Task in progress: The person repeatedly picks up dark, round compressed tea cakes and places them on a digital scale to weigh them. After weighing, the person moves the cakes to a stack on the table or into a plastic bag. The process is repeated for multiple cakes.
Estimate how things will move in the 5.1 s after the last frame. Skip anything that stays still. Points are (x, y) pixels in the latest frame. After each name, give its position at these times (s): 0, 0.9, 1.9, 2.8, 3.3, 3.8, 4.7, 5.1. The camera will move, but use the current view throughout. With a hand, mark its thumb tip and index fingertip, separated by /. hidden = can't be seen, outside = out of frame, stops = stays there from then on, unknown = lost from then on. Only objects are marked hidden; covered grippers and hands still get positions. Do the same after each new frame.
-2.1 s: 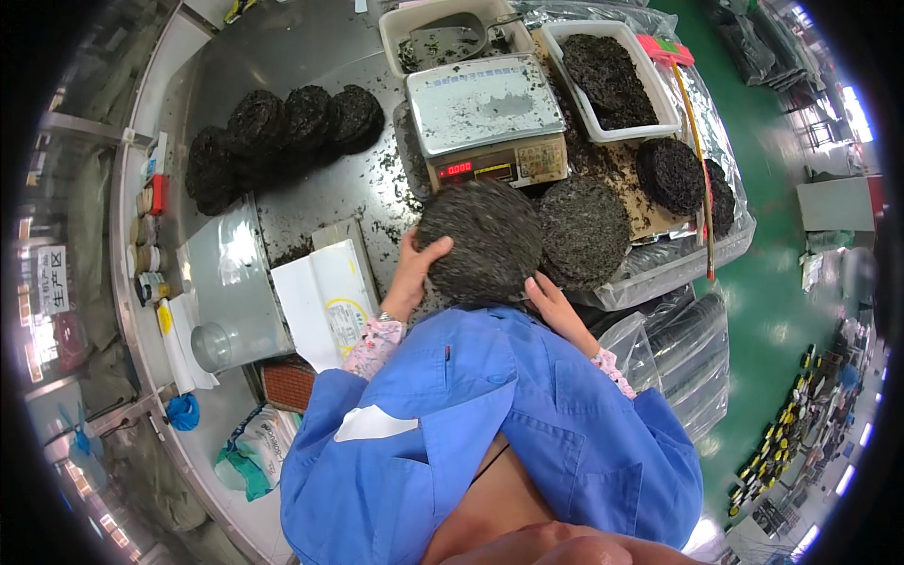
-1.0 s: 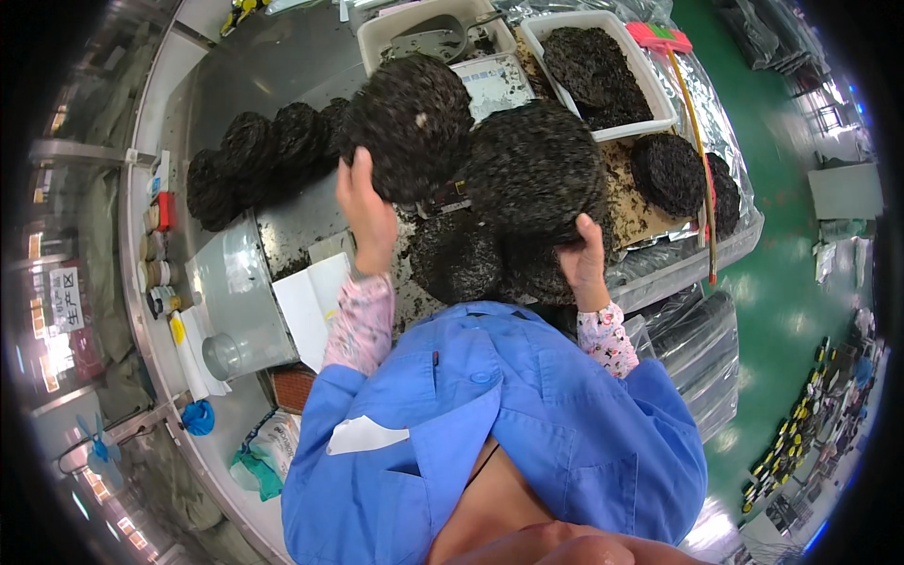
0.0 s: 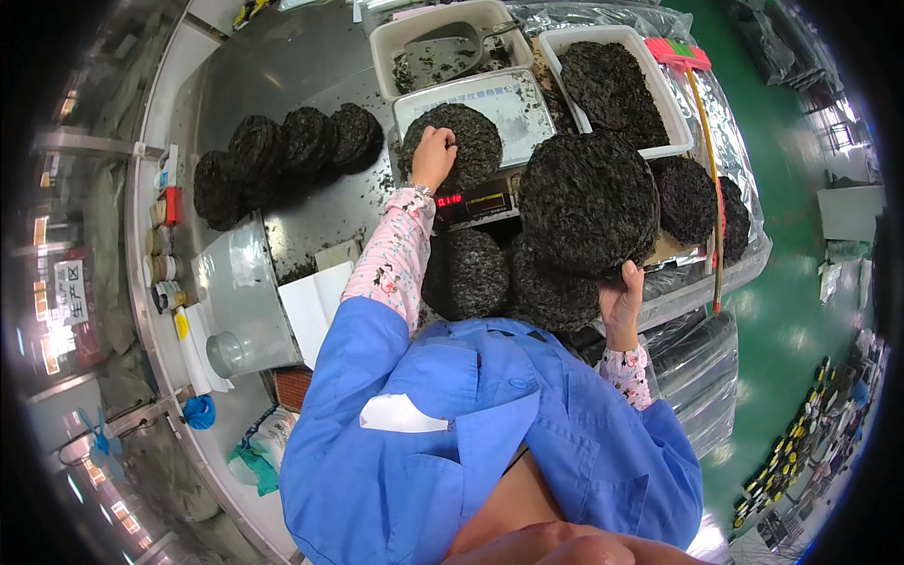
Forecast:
stack of dark round tea cakes: (588, 205) (588, 199) (593, 206) (597, 216) (612, 218) (606, 220) (585, 215) (584, 213)
dark round tea cake: (453, 147) (453, 147) (453, 147) (417, 10) (458, 160) (459, 160) (481, 156) hidden
dark round tea cake: hidden hidden hidden hidden hidden hidden (431, 137) (499, 199)
left hand: (455, 148)/(450, 141) (439, 119)/(441, 121) (429, 84)/(422, 81) (401, 28)/(382, 27) (445, 206)/(453, 180) (457, 166)/(456, 156) (406, 180)/(411, 163) (585, 285)/(578, 218)
right hand: (628, 264)/(626, 236) (628, 258)/(623, 230) (632, 262)/(624, 236) (634, 277)/(627, 252) (648, 275)/(637, 249) (642, 279)/(632, 254) (629, 273)/(619, 245) (602, 278)/(606, 237)

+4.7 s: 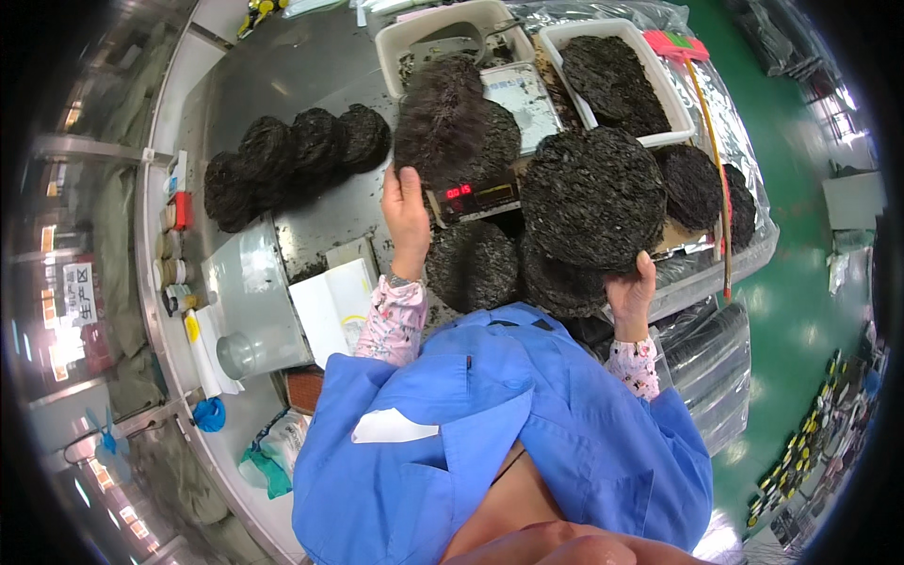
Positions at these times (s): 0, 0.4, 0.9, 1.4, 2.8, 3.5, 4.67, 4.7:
stack of dark round tea cakes: (592, 199) (590, 193) (586, 195) (609, 193) (581, 216) (582, 215) (595, 216) (598, 214)
dark round tea cake: (438, 120) (504, 156) (504, 156) (504, 156) hidden hidden hidden hidden
dark round tea cake: hidden hidden (569, 193) (447, 129) (513, 135) stops
left hand: (416, 166)/(420, 151) (596, 264)/(584, 196) (587, 257)/(573, 200) (427, 172)/(421, 154) (549, 213)/(545, 194) (564, 243)/(558, 232) (518, 130)/(519, 98) (558, 185)/(566, 136)
right hand: (639, 254)/(627, 228) (612, 257)/(614, 219) (599, 255)/(607, 218) (660, 244)/(645, 218) (642, 265)/(619, 234) (638, 268)/(617, 235) (646, 266)/(627, 239) (646, 265)/(628, 238)

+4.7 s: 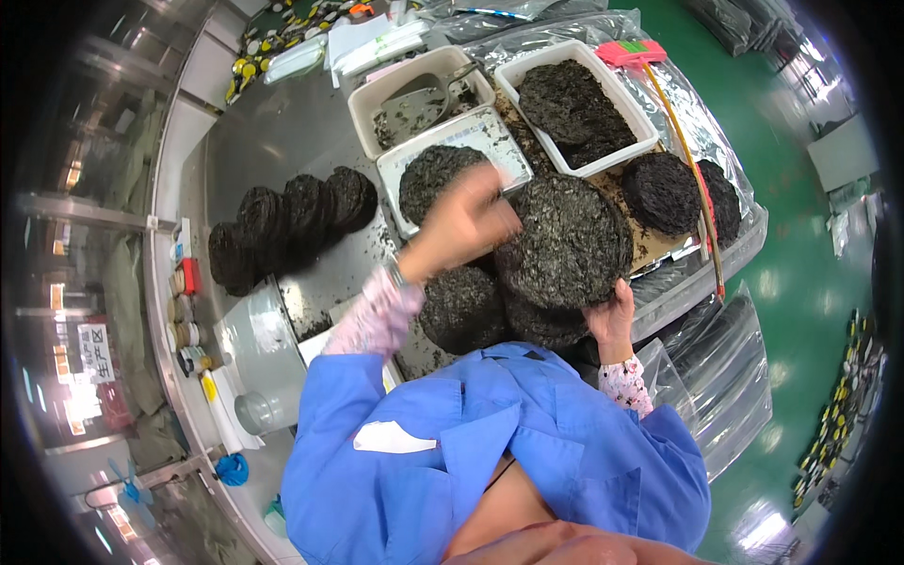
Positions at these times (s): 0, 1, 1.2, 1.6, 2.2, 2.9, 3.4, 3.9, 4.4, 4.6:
stack of dark round tea cakes: (565, 242) (538, 263) (531, 264) (544, 260) (586, 229) (575, 232) (568, 233) (556, 252) stops
dark round tea cake: hidden hidden hidden hidden (436, 207) (450, 193) hidden hidden hidden hidden
dark round tea cake: hidden hidden hidden hidden hidden (522, 202) (447, 181) stops
left hand: (514, 223)/(514, 175) (551, 297)/(553, 267) (501, 269)/(514, 256) (566, 309)/(536, 257) (388, 234)/(392, 227) (508, 252)/(493, 228) (455, 227)/(445, 203) (525, 233)/(517, 222) (527, 242)/(517, 239) (523, 245)/(517, 246)
right hand: (620, 281)/(600, 258) (602, 276)/(594, 249) (604, 264)/(589, 245) (569, 284)/(576, 236) (643, 258)/(630, 237) (614, 260)/(608, 230) (627, 262)/(616, 239) (616, 280)/(603, 247) (617, 287)/(602, 259) (618, 285)/(604, 256)

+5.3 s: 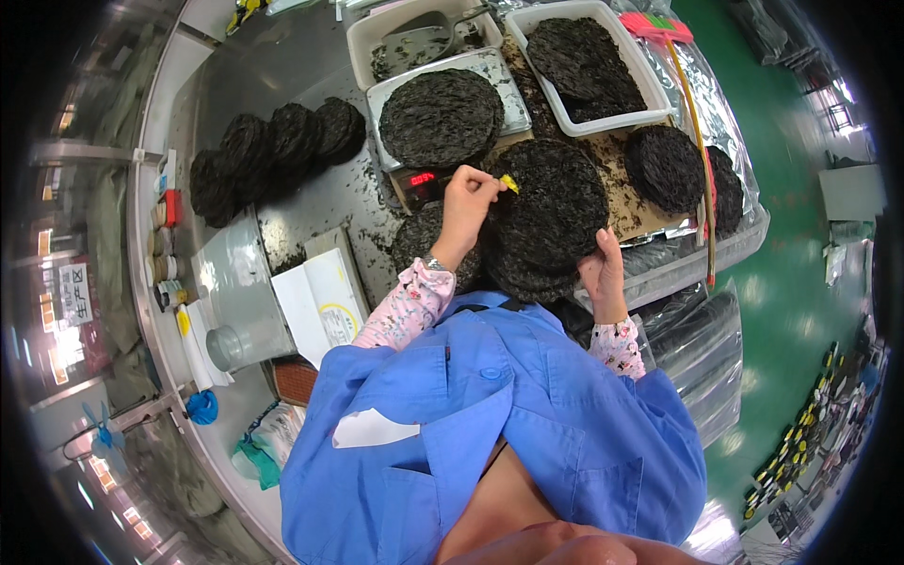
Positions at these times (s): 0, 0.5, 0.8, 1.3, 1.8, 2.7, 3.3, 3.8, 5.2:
stack of dark round tea cakes: (545, 203) (558, 199) (562, 197) (552, 206) (531, 235) stops
small yellow scrap: (508, 182) (476, 165) (426, 53) (402, 42) stops
broken dark tea cake: (571, 55) (571, 55) (571, 55) (571, 55) (571, 55) (516, 181) (507, 117) (420, 155) (416, 120)
left hand: (496, 180)/(491, 182) (458, 164)/(449, 171) (418, 55)/(411, 48) (572, 273)/(577, 212) (553, 287)/(560, 244) (503, 175)/(500, 168) (371, 131)/(370, 118) (382, 168)/(375, 131) (340, 173)/(342, 174)
right hand: (604, 231)/(593, 206) (623, 222)/(610, 206) (626, 222)/(611, 206) (610, 236)/(597, 214) (600, 160)/(610, 132) (536, 167)/(527, 151) (520, 115)/(514, 95) (457, 149)/(450, 126) (424, 165)/(416, 122)

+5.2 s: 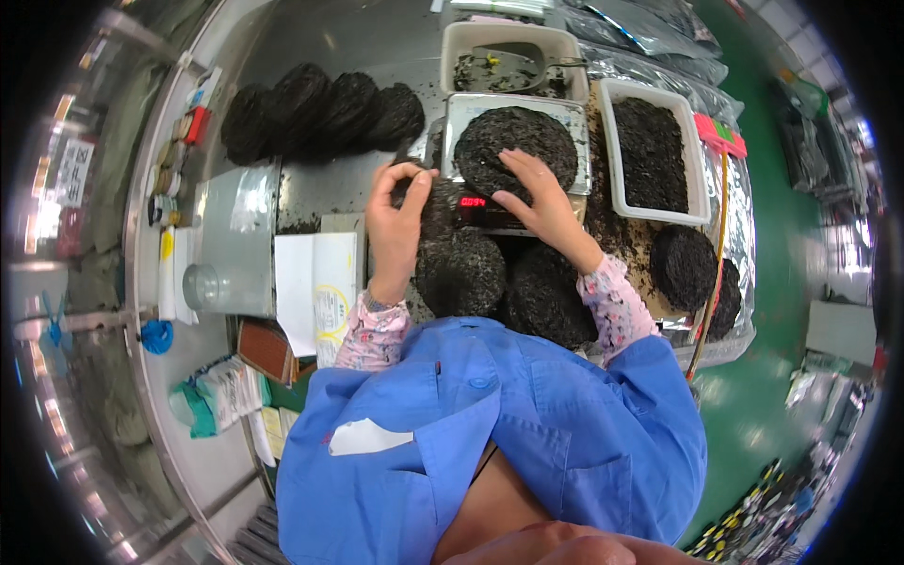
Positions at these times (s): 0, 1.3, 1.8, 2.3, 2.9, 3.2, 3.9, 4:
short stack of dark tea cakes: hidden (512, 154) (510, 154) (486, 143) (490, 122) (493, 122) (253, 70) (242, 76)
left hand: (424, 176)/(425, 178) (498, 152)/(497, 146) (491, 66)/(458, 44) (468, 137)/(436, 129) (483, 168)/(452, 97) (487, 166)/(454, 103) (259, 85)/(265, 84) (243, 90)/(250, 91)
right hand: (497, 199)/(505, 155) (579, 159)/(574, 159) (581, 152)/(570, 163) (534, 142)/(530, 137) (535, 172)/(562, 108) (540, 172)/(564, 115) (637, 195)/(656, 167) (674, 240)/(684, 217)

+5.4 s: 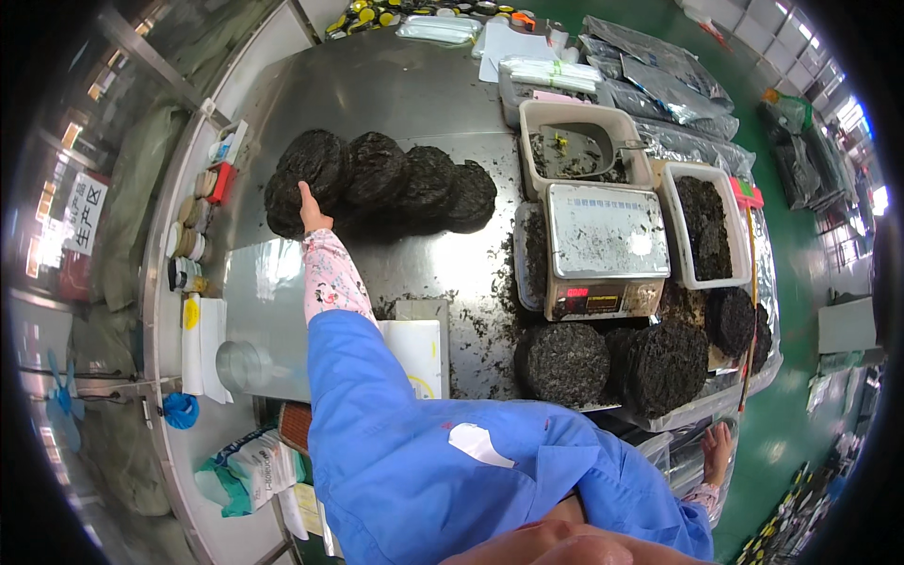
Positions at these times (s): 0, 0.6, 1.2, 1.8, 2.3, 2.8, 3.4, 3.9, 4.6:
stack of dark round tea cakes: (664, 367) (664, 367) (664, 367) (664, 367) (664, 367) (664, 367) (677, 367) (672, 366) (683, 347)
left hand: (299, 180)/(310, 197) (297, 182)/(309, 195) (309, 164)/(308, 185) (323, 180)/(329, 189) (505, 332)/(501, 344) (513, 359)/(497, 351) (643, 410)/(661, 369) (638, 406)/(661, 363) (658, 398)/(661, 340)
right hand: (723, 426)/(723, 421) (714, 447)/(713, 443) (706, 448)/(705, 446) (703, 439)/(704, 436) (727, 390)/(730, 377) (713, 349)/(715, 334) (704, 358)/(687, 349) (705, 357)/(691, 349) (698, 373)/(686, 344)

